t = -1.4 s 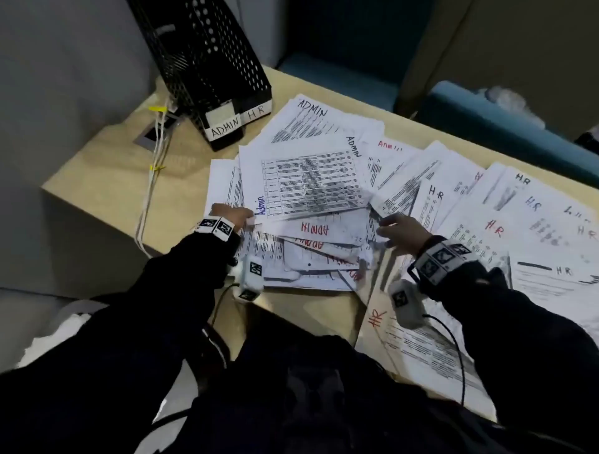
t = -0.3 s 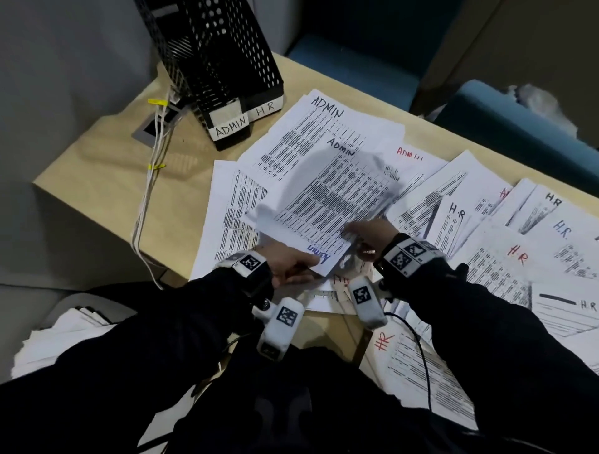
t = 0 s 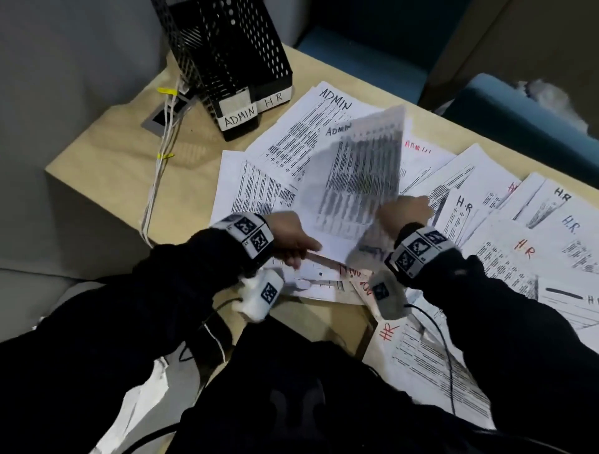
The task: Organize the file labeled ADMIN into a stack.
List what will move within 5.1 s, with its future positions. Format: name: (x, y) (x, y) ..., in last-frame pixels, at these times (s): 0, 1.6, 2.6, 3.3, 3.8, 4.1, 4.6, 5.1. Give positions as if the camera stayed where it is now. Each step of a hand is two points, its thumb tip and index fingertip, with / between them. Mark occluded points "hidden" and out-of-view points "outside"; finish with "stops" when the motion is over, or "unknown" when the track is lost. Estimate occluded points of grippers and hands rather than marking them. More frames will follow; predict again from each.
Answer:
stack of printed ADMIN papers: (356, 183) (352, 170) (352, 185) (357, 196) (345, 207) (344, 204) (362, 213) (346, 231)
printed sheets with black ADMIN heading: (253, 197) (253, 197) (253, 197) (258, 205) (259, 206) (256, 180) (279, 148) (346, 230)
left hand: (319, 245)/(302, 258) (296, 223)/(289, 221) (313, 185)/(288, 170) (240, 211)/(199, 210) (250, 219)/(242, 214) (230, 179)/(236, 159) (238, 161)/(234, 150) (309, 226)/(303, 199)
right hand: (389, 205)/(397, 214) (391, 206)/(384, 205) (384, 211)/(393, 209) (397, 207)/(399, 208) (391, 221)/(393, 221) (391, 222)/(391, 223) (391, 200)/(396, 214) (371, 239)/(376, 229)

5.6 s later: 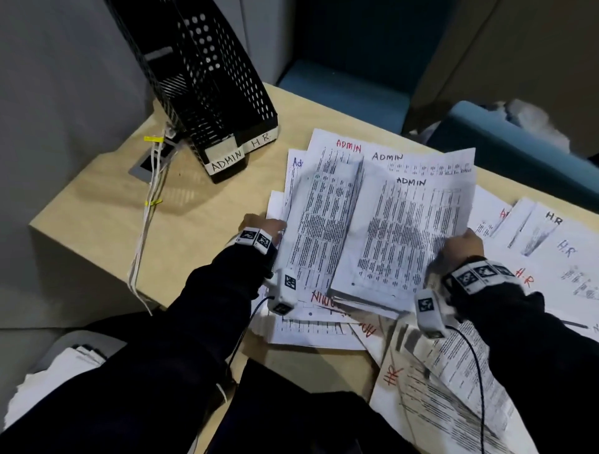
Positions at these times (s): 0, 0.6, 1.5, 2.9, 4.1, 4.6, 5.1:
stack of printed ADMIN papers: (402, 234) (389, 244) (362, 259) (369, 242) (363, 268) (371, 292) (348, 275)
printed sheet with red ADMIN heading: (316, 225) (315, 234) (278, 181) (367, 249) (363, 270) (371, 292) hidden
bunch of sheets with black ADMIN heading: (299, 328) (299, 328) (299, 328) (286, 276) (190, 202) (314, 210) (350, 284)
left hand: (290, 231)/(280, 231) (304, 264)/(284, 235) (277, 120)/(285, 123) (278, 257)/(257, 251) (177, 111)/(190, 112) (243, 187)/(238, 173) (301, 281)/(290, 267)
right hand: (451, 241)/(450, 238) (441, 256)/(441, 254) (411, 256)/(403, 259) (416, 241)/(414, 237) (413, 251)/(411, 252) (403, 265)/(399, 269) (388, 279)/(391, 266)

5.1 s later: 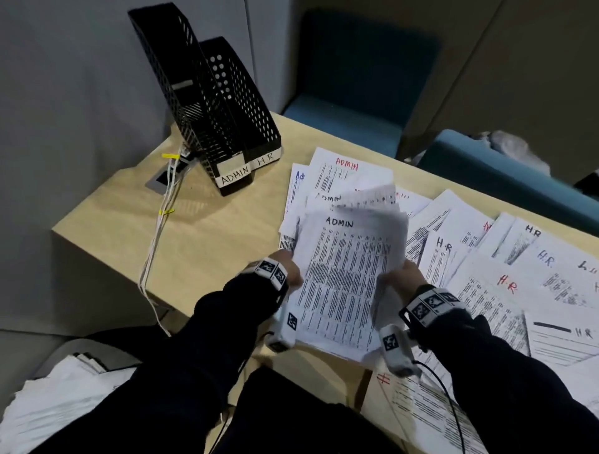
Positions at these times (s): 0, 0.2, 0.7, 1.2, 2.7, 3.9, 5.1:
stack of printed ADMIN papers: (344, 279) (344, 246) (342, 182) (333, 186) (265, 248) (263, 234) (257, 252)
pair of sheets with red ADMIN headings: hidden hidden (351, 296) (351, 296) (366, 304) (376, 142) (369, 293)
left hand: (300, 283)/(290, 271) (316, 244)/(284, 227) (316, 180)/(276, 173) (313, 187)/(282, 177) (232, 244)/(227, 243) (230, 231)/(222, 228) (222, 252)/(212, 247)
right hand: (381, 281)/(384, 271) (381, 256)/(384, 248) (377, 189)/(388, 174) (372, 219)/(382, 186) (354, 271)/(340, 259) (429, 106)/(425, 103) (348, 251)/(345, 245)

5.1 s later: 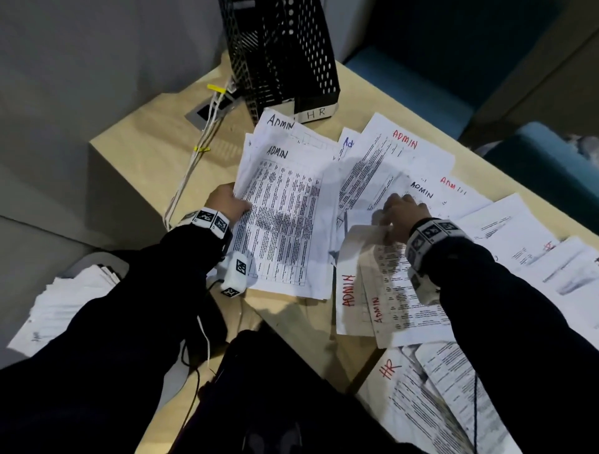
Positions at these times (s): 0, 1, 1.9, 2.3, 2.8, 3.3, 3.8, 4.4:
stack of printed ADMIN papers: (285, 213) (283, 208) (296, 230) (295, 226) (298, 226) (298, 228) (294, 221) (282, 211)
pair of sheets with red ADMIN headings: (393, 286) (404, 151) (301, 237) hidden hidden hidden hidden hidden
bunch of sheets with red and black ADMIN headings: (393, 183) (393, 183) (393, 183) (395, 217) (396, 220) (394, 221) (407, 186) (443, 162)
left hand: (250, 205)/(241, 198) (253, 200)/(246, 196) (266, 216)/(256, 212) (269, 212)/(258, 209) (276, 208)/(259, 205) (269, 212)/(260, 205) (252, 207)/(258, 193) (235, 196)/(239, 179)
right hand: (382, 237)/(380, 229) (461, 138)/(467, 124) (371, 195)/(384, 178) (404, 212)/(427, 179) (414, 196)/(431, 192) (420, 200)/(440, 177) (446, 130)/(438, 134) (481, 75)/(459, 61)

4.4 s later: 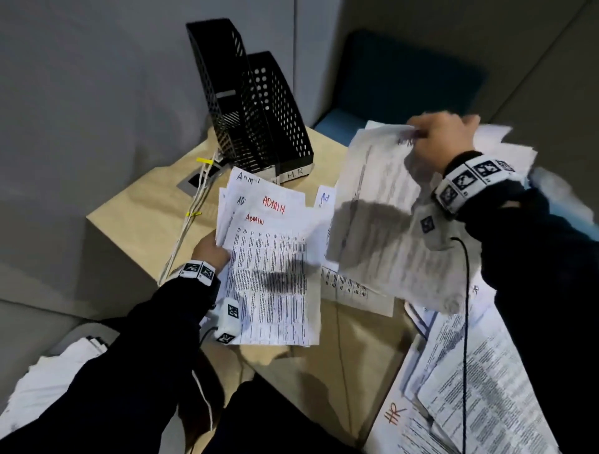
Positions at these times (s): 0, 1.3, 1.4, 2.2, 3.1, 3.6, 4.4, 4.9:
stack of printed ADMIN papers: (271, 264) (267, 271) (267, 273) (294, 278) (302, 289) (325, 224) (344, 205) (339, 205)
bunch of sheets with red and black ADMIN headings: (407, 211) (360, 248) (358, 250) (367, 147) (305, 288) hidden hidden hidden
left hand: (227, 255)/(229, 239) (225, 265)/(226, 252) (227, 266)/(228, 252) (248, 273)/(251, 266) (277, 274)/(268, 270) (283, 231)/(276, 225) (310, 218)/(291, 202) (307, 213)/(297, 189)

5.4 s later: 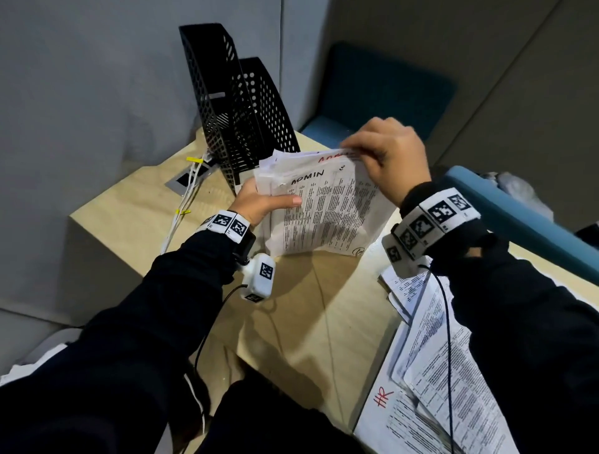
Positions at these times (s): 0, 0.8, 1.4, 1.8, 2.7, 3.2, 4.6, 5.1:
stack of printed ADMIN papers: (323, 204) (326, 205) (329, 200) (327, 195) (325, 198) (319, 200) (314, 202) (321, 182)
left hand: (305, 204)/(294, 174) (294, 185)/(286, 179) (298, 177)/(285, 164) (302, 176)/(290, 156) (295, 170)/(295, 155) (294, 175)/(290, 162) (295, 166)/(293, 154) (263, 183)/(254, 180)
right hand: (355, 146)/(340, 145) (396, 195)/(430, 163) (386, 182)/(398, 164) (388, 152)/(403, 143) (398, 153)/(383, 167) (371, 143)/(371, 141) (335, 172)/(318, 136) (391, 165)/(386, 155)

